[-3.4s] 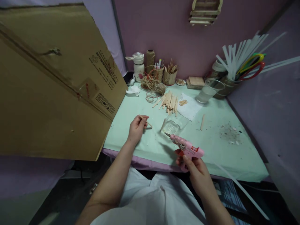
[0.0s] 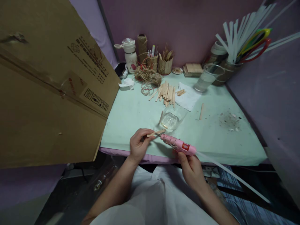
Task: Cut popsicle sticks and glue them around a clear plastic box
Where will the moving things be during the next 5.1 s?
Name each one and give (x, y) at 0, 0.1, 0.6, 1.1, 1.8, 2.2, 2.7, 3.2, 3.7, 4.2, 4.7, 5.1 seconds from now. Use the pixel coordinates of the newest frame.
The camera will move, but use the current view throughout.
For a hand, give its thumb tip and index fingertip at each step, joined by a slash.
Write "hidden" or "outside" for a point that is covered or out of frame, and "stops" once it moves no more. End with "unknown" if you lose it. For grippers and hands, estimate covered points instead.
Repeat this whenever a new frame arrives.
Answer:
pink hot glue gun: (179, 144) (178, 144) (180, 143) (182, 143) (184, 140) (185, 140) (219, 131) stops
wooden popsicle stick: (156, 133) (156, 133) (156, 133) (156, 133) (155, 133) (155, 132) (151, 131) (154, 124) (161, 122) (165, 126) (173, 130) (174, 132)
left hand: (154, 136)/(152, 134) (154, 137)/(152, 134) (153, 137)/(152, 134) (153, 136)/(151, 134) (153, 136)/(151, 134) (152, 135)/(150, 134) (148, 133)/(146, 130) (156, 126)/(157, 121) (163, 121)/(165, 116) (156, 118)/(163, 100) (163, 118)/(172, 116) (164, 123)/(170, 122)
right hand: (178, 151)/(172, 154) (178, 150)/(171, 153) (180, 149)/(173, 151) (182, 147)/(175, 151) (185, 145)/(178, 147) (185, 144)/(180, 147) (214, 132)/(214, 132) (216, 136)/(217, 137) (185, 131)/(183, 128) (168, 122)/(169, 127) (181, 128)/(181, 130) (181, 130)/(181, 131)

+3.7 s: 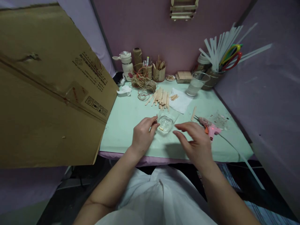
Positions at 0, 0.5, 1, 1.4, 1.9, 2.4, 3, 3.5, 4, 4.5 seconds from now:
wooden popsicle stick: (156, 124) (159, 127) (167, 130) (168, 133) (168, 131) (167, 130) (167, 129) (167, 129) (169, 128) (169, 127)
left hand: (158, 123)/(159, 118) (151, 120)/(156, 105) (158, 121)/(166, 119) (160, 125)/(164, 124) (161, 127)/(165, 126) (161, 127)/(164, 127) (162, 128)/(164, 126) (163, 128)/(165, 127) (168, 130)/(166, 128) (168, 129)/(166, 128)
right hand: (176, 131)/(175, 128) (162, 124)/(163, 128) (173, 128)/(173, 130) (174, 131)/(173, 132) (172, 129)/(172, 130) (171, 128)/(171, 129) (172, 127)/(171, 127) (171, 128)/(167, 123) stops

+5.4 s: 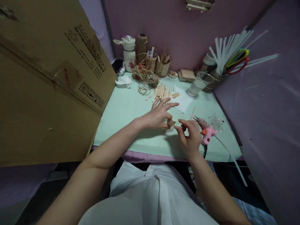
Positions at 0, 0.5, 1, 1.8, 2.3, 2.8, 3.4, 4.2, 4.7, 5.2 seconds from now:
wooden popsicle stick: (171, 125) (171, 124) (171, 122) hidden hidden hidden (165, 120) stops
clear plastic box: (172, 122) (172, 122) (172, 122) (172, 122) (172, 122) (168, 120) (165, 118) stops
left hand: (171, 127)/(167, 126) (168, 126)/(169, 124) (169, 126)/(169, 126) (169, 126)/(168, 126) (168, 126)/(168, 126) (167, 127)/(168, 124) (163, 131)/(162, 100) stops
right hand: (176, 126)/(177, 121) (168, 130)/(169, 133) (168, 128)/(169, 133) (167, 128)/(168, 132) (167, 127)/(170, 133) (166, 130)/(170, 135) (173, 129)/(174, 118) stops

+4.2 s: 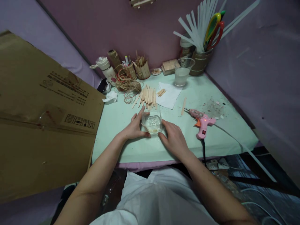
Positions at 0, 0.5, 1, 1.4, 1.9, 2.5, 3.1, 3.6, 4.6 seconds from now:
wooden popsicle stick: (146, 126) (146, 126) (146, 126) (146, 126) (146, 126) (145, 128) (143, 129) (137, 121) (137, 121)
left hand: (151, 136)/(144, 105) (151, 136)/(145, 104) (149, 136)/(144, 104) (150, 134)/(146, 106) (150, 136)/(145, 106) (150, 133)/(146, 107) (151, 134)/(146, 108) (150, 133)/(147, 109) (139, 125)/(145, 119)
right hand: (160, 132)/(160, 121) (159, 133)/(159, 122) (160, 132)/(161, 121) (159, 134)/(159, 122) (155, 132)/(159, 124) (147, 127)/(150, 128) (147, 127)/(150, 128) (143, 129)/(147, 120) (165, 124)/(166, 114)

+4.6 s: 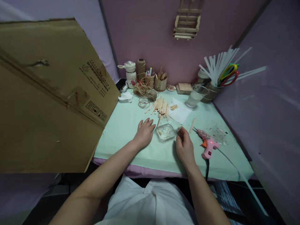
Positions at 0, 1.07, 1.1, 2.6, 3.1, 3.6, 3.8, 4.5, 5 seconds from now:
wooden popsicle stick: (158, 124) (158, 124) (158, 124) (164, 127) (158, 124) stops
wooden popsicle stick: hidden hidden hidden hidden hidden (153, 105) (150, 105) (155, 153) (163, 158)
left hand: (149, 130)/(156, 127) (152, 131)/(158, 129) (152, 131)/(158, 129) (160, 133)/(160, 133) (150, 123)/(152, 120) (149, 113)/(152, 112) (145, 111)/(147, 110) (143, 153)/(145, 152) (158, 157)/(158, 153)
right hand: (177, 136)/(179, 127) (176, 136)/(177, 130) (176, 137)/(177, 130) (176, 138)/(180, 126) (179, 138)/(180, 130) (179, 137)/(180, 132) (179, 137)/(180, 132) (161, 152)/(162, 156) (166, 157)/(164, 162)

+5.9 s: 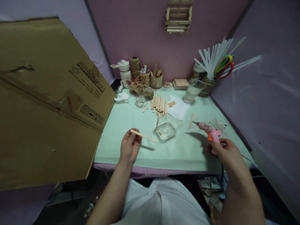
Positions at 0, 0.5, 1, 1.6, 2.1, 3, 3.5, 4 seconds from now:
pink hot glue gun: (212, 133) (210, 143) (181, 148) (174, 151) (173, 150) (176, 149) (180, 149) (179, 150)
wooden popsicle stick: (143, 136) (145, 136) (146, 137) (149, 141) stops
left hand: (135, 132)/(134, 130) (136, 132)/(134, 129) (137, 133)/(137, 131) (146, 139)/(145, 137) (148, 140)/(147, 138) (146, 139)/(143, 135) stops
right hand: (208, 140)/(212, 142) (206, 155)/(204, 150) (177, 161)/(176, 155) (174, 156)/(169, 160) (173, 155)/(168, 157) (175, 154)/(173, 161) (179, 154)/(174, 158) (179, 155)/(174, 156)

